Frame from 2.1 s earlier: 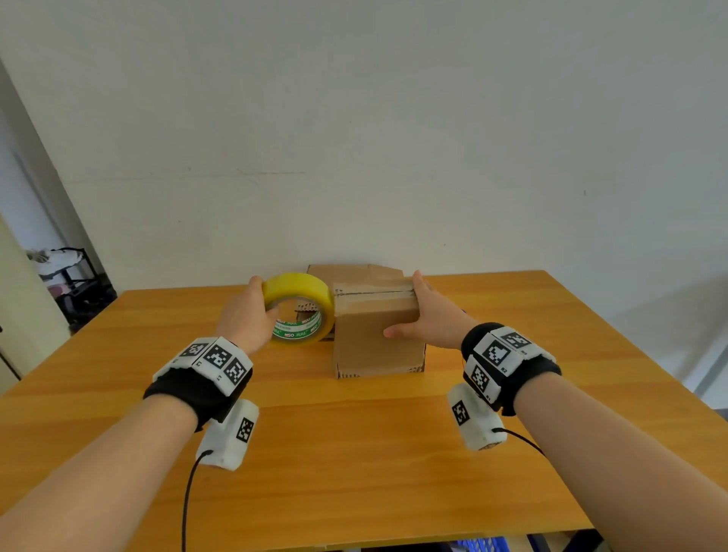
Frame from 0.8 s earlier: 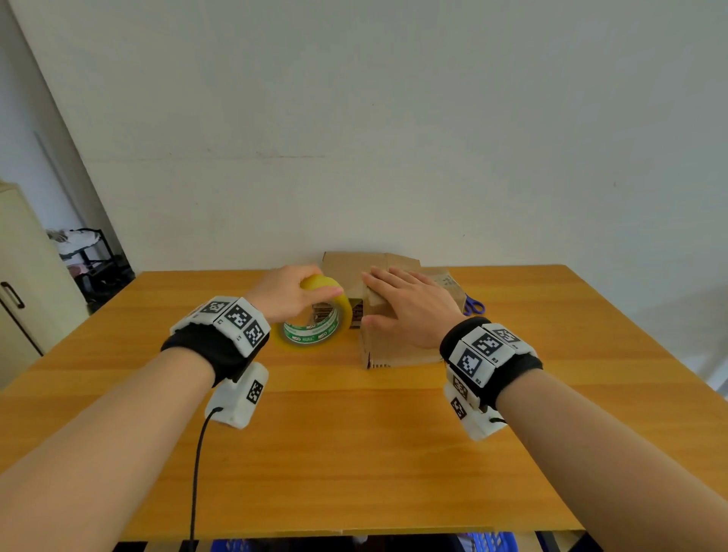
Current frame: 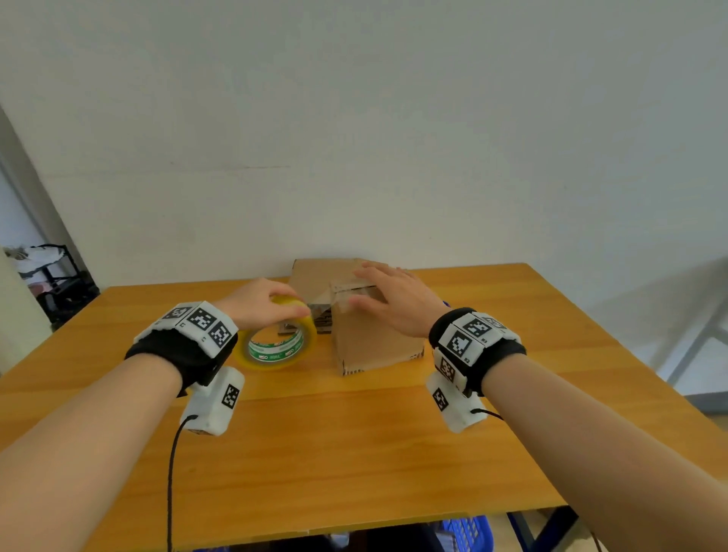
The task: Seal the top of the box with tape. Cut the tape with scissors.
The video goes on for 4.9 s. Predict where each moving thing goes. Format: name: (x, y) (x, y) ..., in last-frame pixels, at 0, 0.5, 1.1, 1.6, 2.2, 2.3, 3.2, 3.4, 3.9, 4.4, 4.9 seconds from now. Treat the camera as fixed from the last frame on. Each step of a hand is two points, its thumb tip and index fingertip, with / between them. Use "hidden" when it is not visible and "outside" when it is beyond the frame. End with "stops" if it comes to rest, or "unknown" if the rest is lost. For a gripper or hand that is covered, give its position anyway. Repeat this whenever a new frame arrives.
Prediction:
yellow tape roll: (278, 335) (294, 334) (297, 331) (298, 327) (292, 333) (290, 337) (281, 358) (275, 355) (276, 358) (278, 357) (275, 340)
blue-handled scissors: (446, 304) (446, 304) (428, 295) (428, 288) (445, 300) (450, 301) (353, 342) (347, 346) (339, 344) (339, 345) (344, 340)
left hand: (312, 307)/(307, 301) (327, 308)/(319, 302) (338, 302)/(317, 300) (333, 300)/(322, 297) (323, 304)/(309, 300) (321, 307)/(309, 301) (320, 322)/(313, 310) (308, 318)/(308, 309) (310, 319)/(306, 312) (315, 317)/(305, 311) (314, 312)/(308, 304)
right hand: (351, 296)/(354, 268) (441, 282)/(445, 293) (434, 308)/(429, 304) (435, 304)/(427, 298) (443, 310)/(455, 312) (444, 296)/(460, 306) (359, 324)/(365, 374) (356, 326)/(367, 380) (337, 334)/(354, 366) (333, 340)/(352, 366) (339, 343)/(355, 365)

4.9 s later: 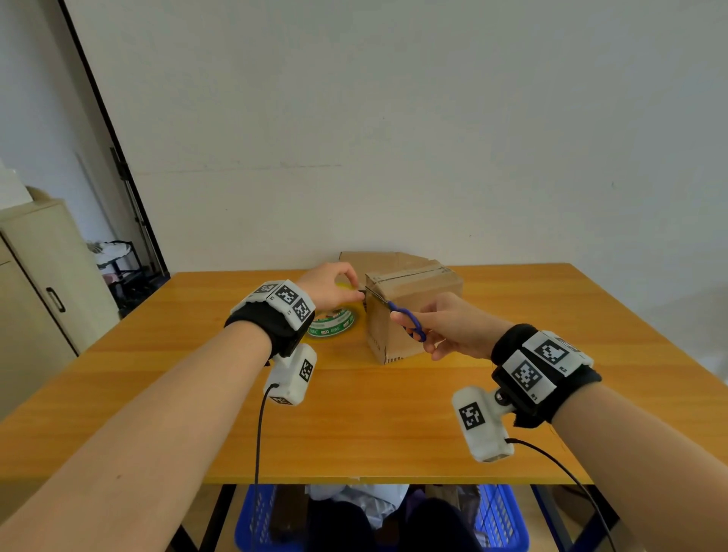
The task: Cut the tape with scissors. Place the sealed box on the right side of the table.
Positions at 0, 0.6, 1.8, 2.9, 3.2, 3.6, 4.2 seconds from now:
yellow tape roll: (331, 313) (339, 294) (323, 316) (324, 353) (343, 345) stops
blue-handled scissors: (396, 311) (389, 310) (389, 367) (388, 379) stops
left hand: (364, 293)/(358, 286) (355, 293)/(353, 283) (346, 299)/(338, 299) (346, 357)/(354, 331) (395, 317)/(364, 259) (385, 298)/(387, 264) (389, 291)/(380, 260)
right hand: (390, 315)/(403, 337) (386, 317)/(399, 337) (401, 370)/(411, 360) (409, 369)/(405, 362) (402, 286)/(405, 285) (401, 276)/(401, 261) (411, 281)/(421, 258)

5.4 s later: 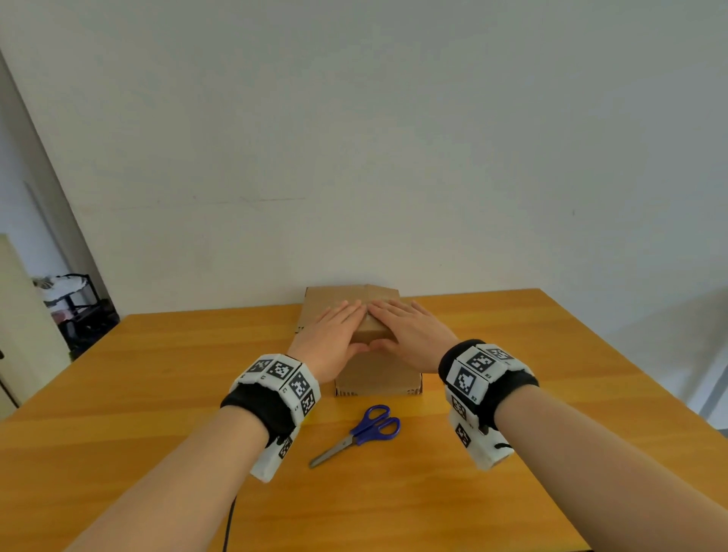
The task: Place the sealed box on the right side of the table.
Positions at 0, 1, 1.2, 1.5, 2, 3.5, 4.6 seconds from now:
small brown cardboard box: (378, 351) (379, 350) (379, 348) (383, 349) (402, 340) (478, 284) (504, 278)
left hand: (371, 338)/(367, 296) (356, 342)/(340, 301) (353, 336)/(331, 302) (358, 325)/(359, 322) (360, 291)/(380, 306) (442, 282)/(439, 266) (467, 289)/(469, 277)
right hand: (369, 338)/(367, 298) (385, 337)/(419, 294) (382, 332)/(422, 298) (384, 298)/(402, 316) (444, 308)/(443, 314) (519, 295)/(515, 267) (535, 302)/(543, 291)

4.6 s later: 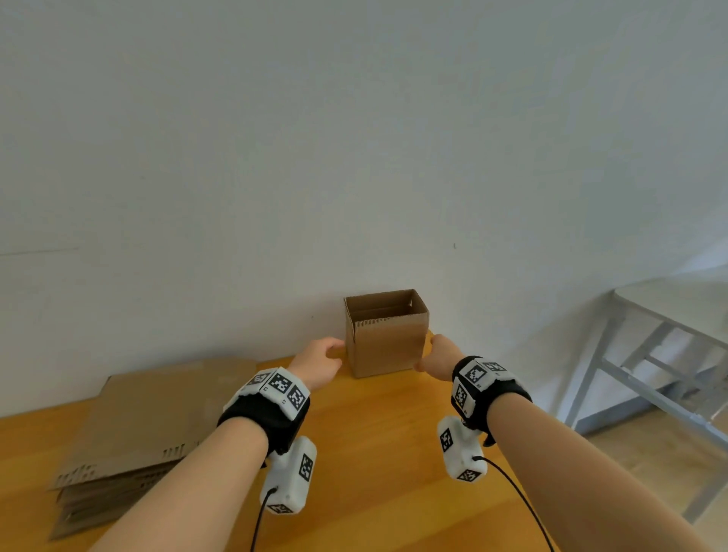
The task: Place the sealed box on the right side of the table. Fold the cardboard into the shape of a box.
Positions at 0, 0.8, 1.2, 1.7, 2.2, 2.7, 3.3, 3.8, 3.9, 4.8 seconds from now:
small brown cardboard box: (159, 415) (159, 415) (159, 415) (163, 416) (158, 403) (180, 432) (208, 465) (213, 479) (210, 481) (192, 514)
left hand: (339, 357)/(344, 336) (108, 458)/(140, 438) (24, 482)/(57, 460) (76, 446)/(88, 415) (79, 456)/(85, 430) (85, 498)/(70, 458) (128, 533)/(102, 473) (133, 536)/(121, 485) (129, 530)/(121, 485) (26, 510)/(127, 473)
right hand: (420, 363)/(429, 342) (286, 410)/(306, 402) (200, 431)/(218, 415) (201, 417)/(242, 392) (193, 426)/(248, 374) (228, 438)/(289, 370) (255, 471)/(313, 400) (260, 475)/(312, 409) (266, 473)/(310, 410) (277, 439)/(282, 426)

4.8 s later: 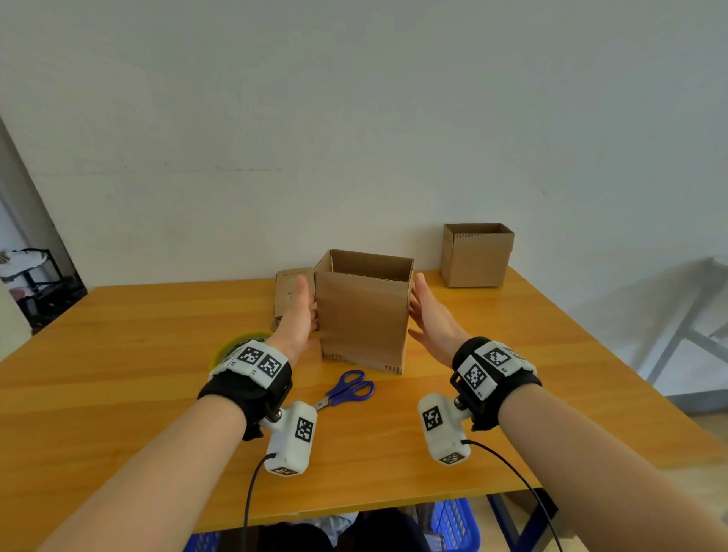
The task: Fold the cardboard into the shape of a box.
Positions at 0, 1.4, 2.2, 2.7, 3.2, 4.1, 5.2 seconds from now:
small brown cardboard box: (364, 312) (373, 304) (373, 300) (374, 298) (368, 297) (366, 309) (366, 308)
left hand: (302, 274)/(328, 286) (332, 275)/(331, 281) (341, 294)/(326, 263) (342, 303)/(330, 264) (334, 295)/(321, 285) (340, 292)/(340, 293) (337, 293)/(330, 261)
right hand: (418, 273)/(410, 285) (419, 268)/(392, 278) (400, 285)/(391, 271) (401, 293)/(393, 272) (414, 295)/(408, 280) (402, 288)/(393, 287) (394, 299)/(401, 262)

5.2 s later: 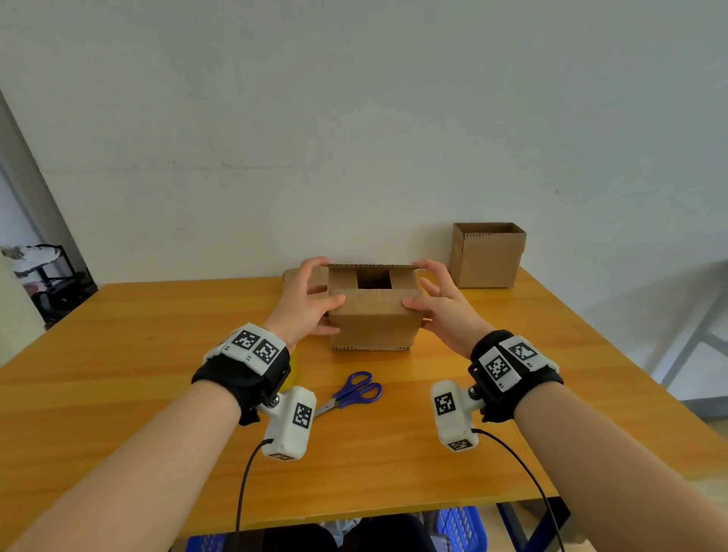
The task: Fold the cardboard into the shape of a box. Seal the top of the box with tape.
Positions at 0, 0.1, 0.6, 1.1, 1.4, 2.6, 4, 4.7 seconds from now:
yellow tape roll: (288, 369) (288, 369) (288, 369) (288, 369) (288, 369) (267, 331) (344, 260) (351, 244)
small brown cardboard box: (374, 308) (373, 312) (371, 321) stops
left hand: (344, 294)/(338, 261) (343, 293)/(343, 270) (339, 286)/(343, 277) (356, 308)/(350, 275) (356, 306)/(348, 277) (278, 325)/(287, 315) (365, 253)/(362, 250) (334, 248)/(324, 209)
right hand: (403, 301)/(410, 262) (402, 300)/(404, 270) (383, 304)/(390, 274) (376, 307)/(380, 275) (364, 309)/(364, 274) (364, 298)/(351, 278) (361, 267)/(361, 270) (382, 276)/(381, 275)

